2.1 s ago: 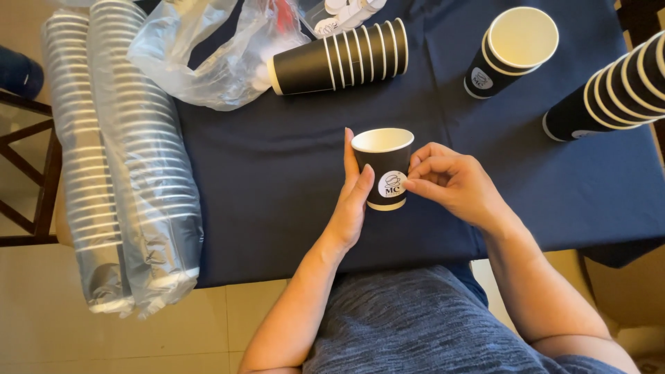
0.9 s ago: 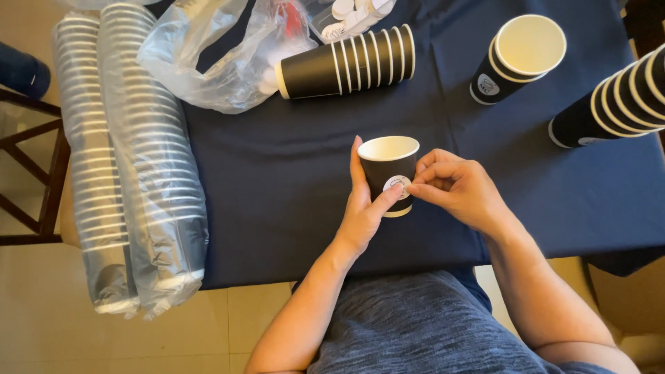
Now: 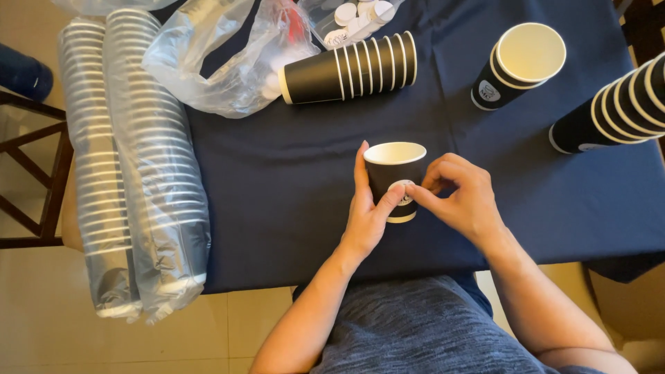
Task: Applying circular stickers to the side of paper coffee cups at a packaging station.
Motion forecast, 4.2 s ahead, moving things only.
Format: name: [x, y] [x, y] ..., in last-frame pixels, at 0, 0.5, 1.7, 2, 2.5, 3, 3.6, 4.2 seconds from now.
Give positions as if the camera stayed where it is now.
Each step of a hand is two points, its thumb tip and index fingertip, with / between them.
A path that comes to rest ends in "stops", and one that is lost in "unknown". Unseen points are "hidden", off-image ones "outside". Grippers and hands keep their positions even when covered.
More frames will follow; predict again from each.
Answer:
black paper cup: [396, 180] [399, 184] [403, 187] [401, 188] [400, 191] [399, 186] [398, 184] [408, 186]
round white MC logo sticker: [402, 192] [405, 194] [412, 201] [406, 202] [404, 206] [406, 202] [408, 200] [409, 212]
left hand: [404, 188]/[364, 145] [401, 186]/[370, 147] [386, 179]/[377, 147] [379, 180]/[378, 150] [382, 188]/[374, 152] [382, 185]/[370, 149] [381, 180]/[372, 144] [395, 195]/[370, 150]
right hand: [408, 186]/[424, 188] [406, 185]/[413, 139] [393, 216]/[416, 130] [405, 210]/[417, 137] [405, 202]/[412, 149] [403, 192]/[409, 141] [392, 219]/[412, 126] [417, 208]/[412, 143]

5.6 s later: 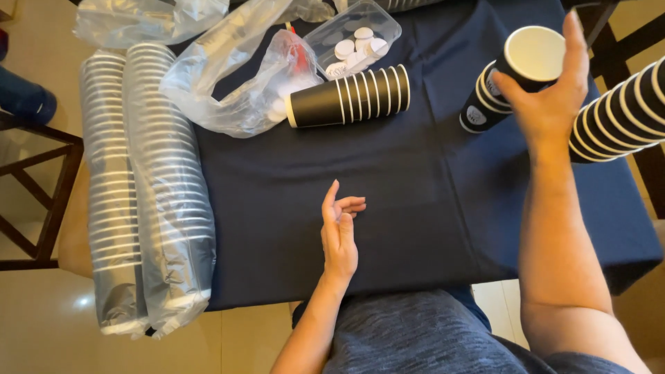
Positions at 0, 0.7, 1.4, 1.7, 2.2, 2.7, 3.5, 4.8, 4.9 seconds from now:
black paper cup: [526, 69] [507, 87] stops
black paper cup: [401, 88] [402, 87] [389, 105] [390, 103] [400, 101] [425, 106] [390, 196] [385, 193] [385, 190]
short stack of plain black cups: [348, 98] [348, 98] [336, 112] [337, 112] [338, 111] [328, 110] stops
left hand: [345, 213]/[337, 184] [357, 204]/[340, 175] [384, 133]/[392, 87] [385, 123]/[392, 86] [387, 120]/[393, 85] [392, 137]/[394, 81] [396, 228]/[383, 178] [383, 224]/[382, 170] [382, 222]/[379, 168]
right hand: [497, 71]/[575, 16] [398, 87]/[405, 72] [393, 114]/[387, 119] [395, 113]/[390, 122] [410, 110]/[407, 122] [429, 126]/[431, 123] [395, 97]/[392, 94] [349, 58]/[343, 44] [349, 46]/[347, 36]

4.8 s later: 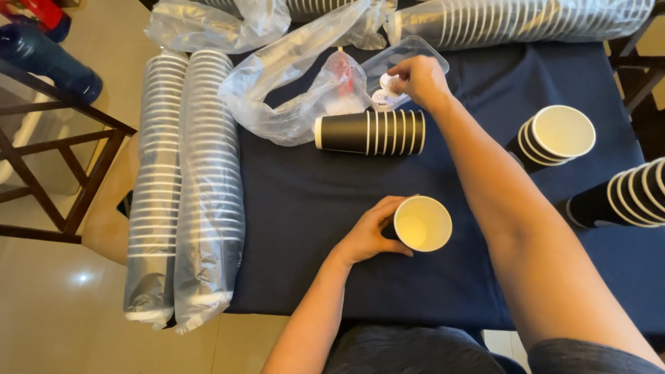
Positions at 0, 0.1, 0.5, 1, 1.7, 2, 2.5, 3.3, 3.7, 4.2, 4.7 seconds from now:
round white MC logo sticker: [392, 82] [400, 79] [445, 187] [436, 248] [431, 261] [429, 267] stops
left hand: [413, 255]/[417, 201] [411, 253]/[414, 198] [407, 266]/[377, 180] [442, 259]/[436, 229] [444, 263]/[444, 245] [444, 270]/[440, 250] [449, 273]/[443, 253] [446, 271]/[443, 253] [446, 271]/[442, 253] [447, 272]/[445, 257] [447, 271]/[446, 258]
right hand: [393, 87]/[390, 73] [399, 77]/[397, 67] [442, 188]/[447, 163] [435, 255]/[444, 230] [445, 267]/[453, 223] [449, 278]/[457, 215] [448, 279]/[453, 211] [446, 280]/[449, 214] [447, 280]/[452, 217] stops

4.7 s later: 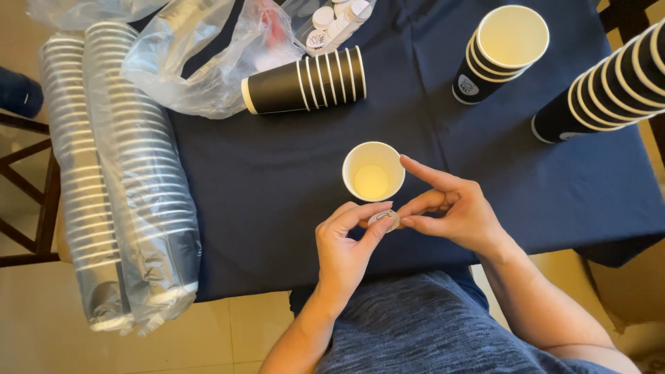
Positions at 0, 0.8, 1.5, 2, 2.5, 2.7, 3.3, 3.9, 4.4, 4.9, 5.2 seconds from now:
left hand: [397, 218]/[394, 204] [399, 221]/[395, 207] [400, 228]/[396, 210] [399, 227]/[396, 209] [398, 226]/[395, 211] [400, 227]/[396, 211] [399, 225]/[400, 208] [403, 225]/[397, 198] [401, 226]/[392, 195] [405, 229]/[400, 202] [399, 221]/[386, 209]

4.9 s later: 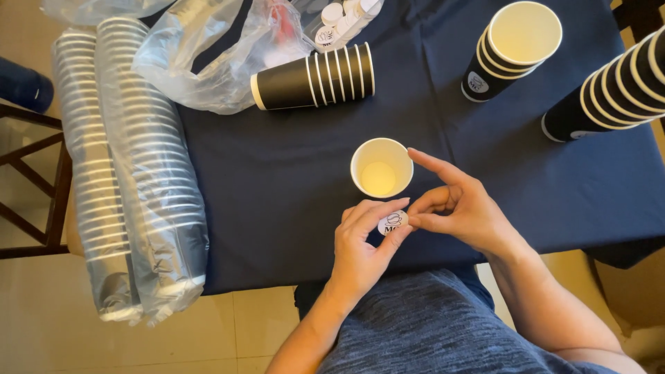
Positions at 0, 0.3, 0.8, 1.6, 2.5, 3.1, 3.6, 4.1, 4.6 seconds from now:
round white MC logo sticker: [393, 222] [393, 217] [376, 206] [375, 220] [364, 214] [386, 223] [422, 215] [446, 189] [425, 190]
round sticker backing paper: hidden hidden [382, 205] [309, 9] hidden hidden hidden hidden hidden
left hand: [413, 226]/[408, 199] [407, 219]/[394, 206] [378, 207]/[374, 216] [365, 231]/[354, 219] [356, 230]/[341, 232] [401, 260]/[419, 282] [399, 234]/[338, 201] [393, 204]/[374, 136] [390, 197]/[374, 162]
right hand: [411, 227]/[410, 153] [418, 222]/[416, 146] [400, 205]/[396, 128] [326, 9]/outside [353, 98]/[356, 85] [394, 235]/[398, 234] [438, 212]/[439, 212] [451, 199]/[454, 191] [441, 194]/[439, 192]

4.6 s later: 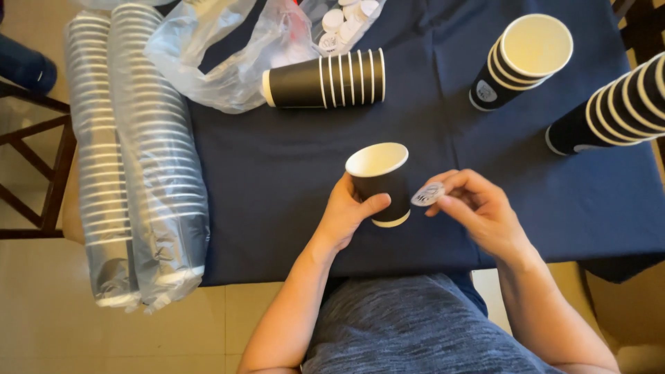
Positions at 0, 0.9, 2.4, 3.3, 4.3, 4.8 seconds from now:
black paper cup: [381, 184] [390, 188] [397, 191] [397, 191] [406, 199] [398, 198]
round white MC logo sticker: [427, 194] [403, 205] [404, 203] [403, 204] [410, 212] [402, 215]
left hand: [392, 200]/[378, 164] [385, 185]/[355, 154] [404, 200]/[363, 157] [410, 200]/[365, 157] [405, 204]/[372, 162] [377, 193]/[368, 161]
right hand: [443, 199]/[441, 197] [416, 199]/[418, 205] [416, 200]/[419, 206] [418, 205]/[421, 206] [411, 202]/[417, 154] [404, 227]/[414, 150]

